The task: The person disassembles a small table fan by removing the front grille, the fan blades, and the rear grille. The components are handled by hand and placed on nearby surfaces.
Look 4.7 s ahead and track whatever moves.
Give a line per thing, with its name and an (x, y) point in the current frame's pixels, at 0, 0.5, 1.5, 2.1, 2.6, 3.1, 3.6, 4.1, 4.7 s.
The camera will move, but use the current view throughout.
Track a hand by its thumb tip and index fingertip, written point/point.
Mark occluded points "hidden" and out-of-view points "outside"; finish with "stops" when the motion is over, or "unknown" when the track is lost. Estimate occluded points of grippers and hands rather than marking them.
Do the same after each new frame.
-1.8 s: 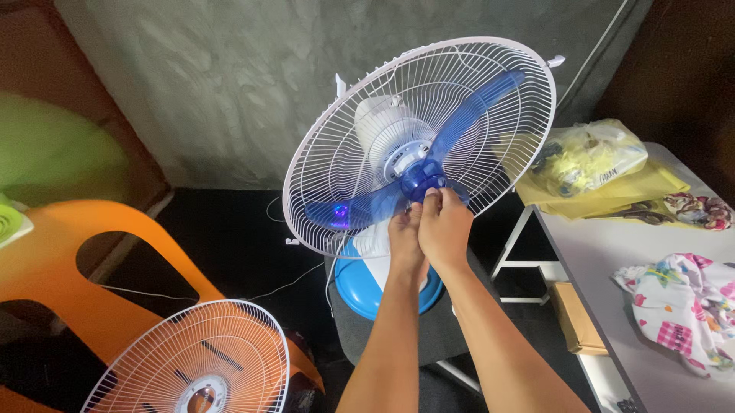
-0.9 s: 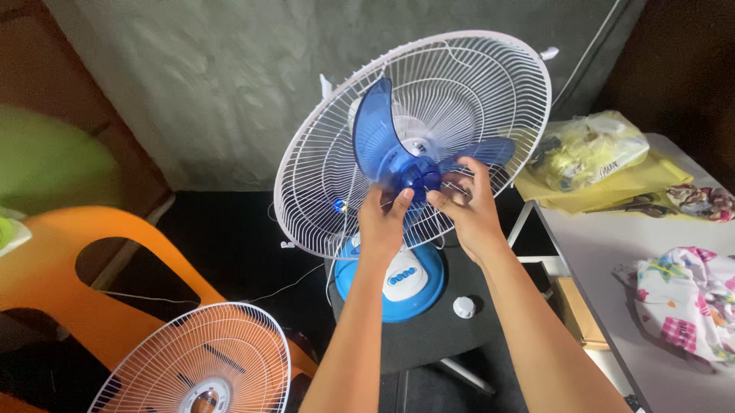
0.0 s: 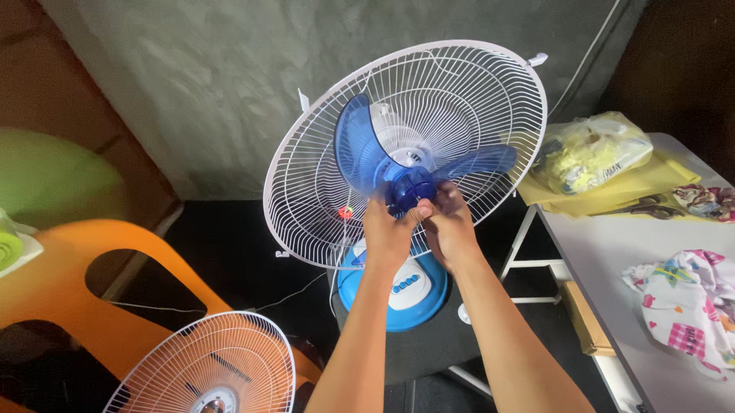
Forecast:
blue three-blade fan propeller: (413, 189) (416, 195) (420, 204) (461, 241) (457, 302) (343, 364) (219, 383) (217, 378) (214, 398)
left hand: (432, 208)/(401, 188) (430, 208)/(407, 190) (396, 229)/(399, 196) (407, 198)/(414, 197) (442, 356)/(427, 321) outside/(321, 405) outside (231, 403)/(216, 398) outside/(214, 398)
right hand: (420, 209)/(430, 181) (424, 203)/(431, 181) (460, 186)/(434, 187) (492, 201)/(466, 209) (485, 253)/(461, 279) (352, 335)/(346, 338) (307, 331)/(301, 336) (273, 350)/(251, 363) (301, 374)/(280, 380)

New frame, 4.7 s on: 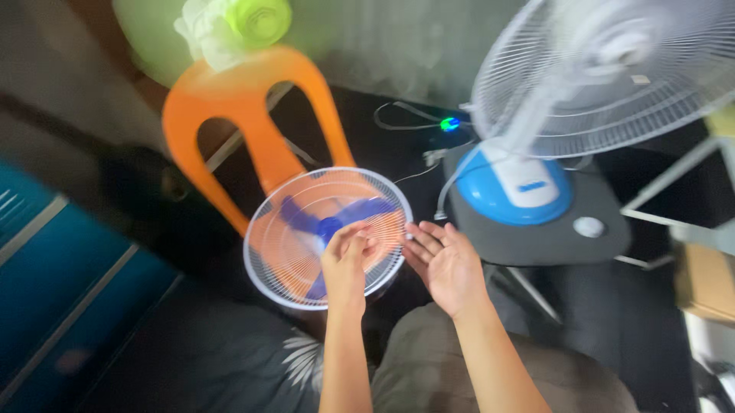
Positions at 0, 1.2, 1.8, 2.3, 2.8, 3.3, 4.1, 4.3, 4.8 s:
white grille lock nut: (624, 53) (624, 53) (624, 53) (630, 66) (616, 60) (612, 64) (614, 57) (630, 58) (613, 66)
left hand: (362, 234)/(365, 226) (620, 268)/(622, 264) (594, 135)/(596, 129) (524, 60)/(503, 27) (492, 71)/(497, 42) (492, 71)/(501, 44) stops
right hand: (449, 226)/(425, 228) (675, 373)/(665, 371) (683, 168)/(665, 169) (631, 66)/(620, 85) (601, 64)/(594, 79) (580, 78)/(622, 67) (609, 81)/(619, 51) (604, 74)/(649, 46) (581, 77)/(612, 76)

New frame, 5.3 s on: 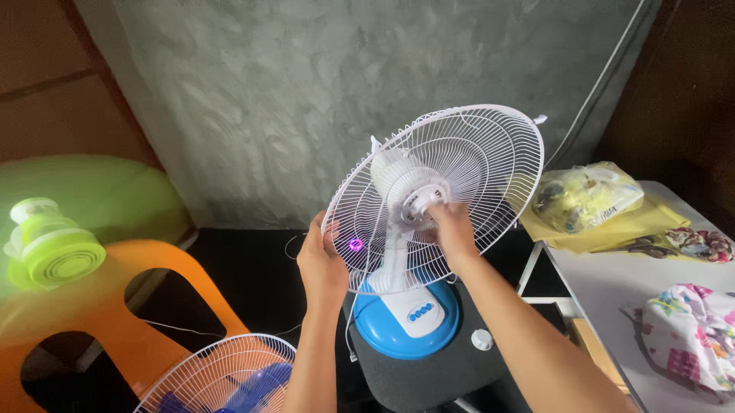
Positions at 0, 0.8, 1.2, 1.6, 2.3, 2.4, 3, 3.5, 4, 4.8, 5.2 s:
left hand: (328, 232)/(326, 212) (326, 232)/(329, 213) (348, 227)/(336, 219) (344, 224)/(333, 225) (336, 223)/(314, 217) (331, 235)/(305, 224) (354, 285)/(329, 287) (347, 260)/(353, 271) (344, 264)/(349, 267) stops
right hand: (428, 206)/(427, 198) (425, 223)/(427, 195) (423, 205)/(424, 212) (418, 221)/(434, 206) (417, 203)/(423, 211) (416, 202)/(419, 209) (410, 214)/(432, 205) (416, 221)/(421, 198) (424, 195)/(415, 205) (430, 196)/(419, 215) (414, 217)/(431, 210)

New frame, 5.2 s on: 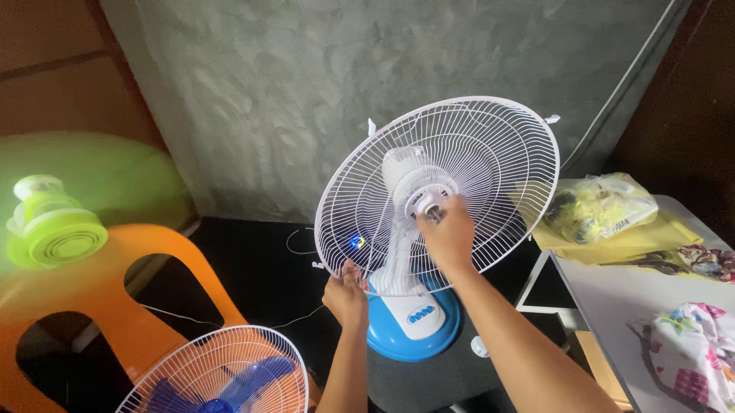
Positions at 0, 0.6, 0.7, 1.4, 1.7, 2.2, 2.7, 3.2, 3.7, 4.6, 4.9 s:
white rear fan grille with clips: (436, 197) (425, 201) (424, 201) (416, 189) (408, 192) (400, 204) (407, 195) (405, 194) (385, 199) (395, 197) (397, 199)
left hand: (349, 264)/(354, 267) (347, 261)/(352, 270) (348, 261)/(351, 269) (339, 262)/(340, 267) (348, 279)/(332, 291) (419, 213)/(409, 229) (433, 202)/(426, 234) (412, 196)/(423, 219) (402, 210)/(425, 212) (402, 204)/(420, 223) (401, 219)/(424, 214)
right hand: (421, 218)/(439, 213) (532, 188)/(547, 183) (544, 191)/(559, 182) (531, 201)/(551, 181) (529, 203)/(553, 179) (524, 213)/(550, 184) (537, 207)/(538, 210) (531, 211)/(535, 210) stops

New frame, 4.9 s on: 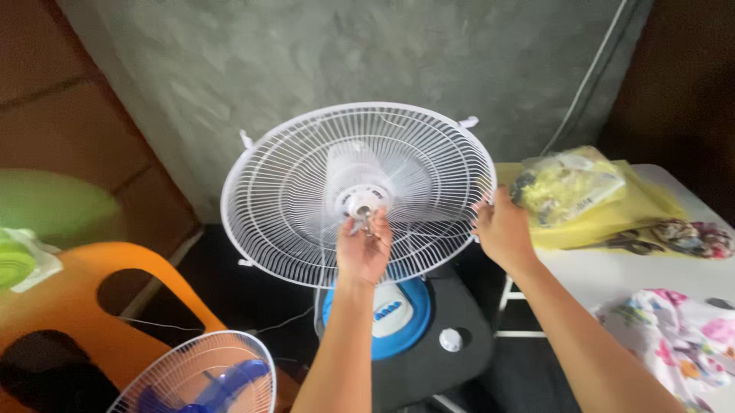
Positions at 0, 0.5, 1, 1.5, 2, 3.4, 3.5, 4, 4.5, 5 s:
left hand: (353, 218)/(375, 212) (354, 213)/(379, 204) (358, 197)/(373, 199) (379, 210)/(352, 215) (363, 196)/(375, 215) (363, 207)/(373, 222) (351, 207)/(385, 224) (358, 218)/(376, 216) (387, 196)/(342, 205) (364, 192)/(374, 207)

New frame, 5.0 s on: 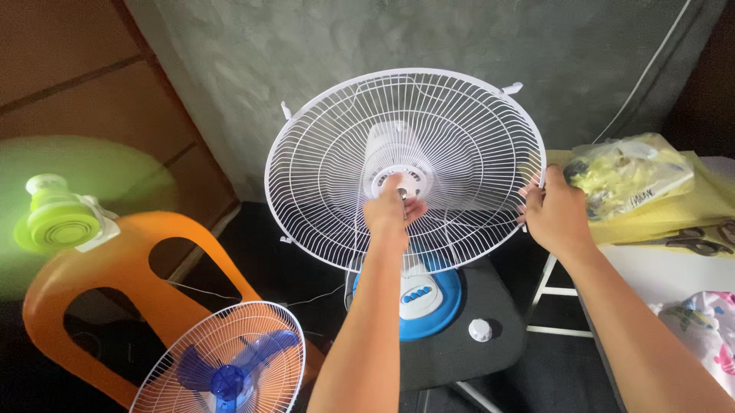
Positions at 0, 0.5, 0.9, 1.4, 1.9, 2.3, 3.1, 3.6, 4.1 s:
left hand: (399, 175)/(408, 191) (381, 187)/(412, 202) (399, 200)/(413, 196) (378, 185)/(396, 200) (399, 200)/(414, 192) (395, 217)/(407, 216) (311, 231)/(308, 224) (307, 234)/(315, 235) (308, 237)/(323, 238)
right hand: (533, 188)/(535, 186) (535, 188)/(535, 185) (532, 190)/(532, 186) (536, 188)/(535, 185) (532, 188)/(531, 186) (532, 188)/(531, 186) (535, 192)/(537, 190) (527, 201)/(557, 191) (406, 175)/(401, 195)

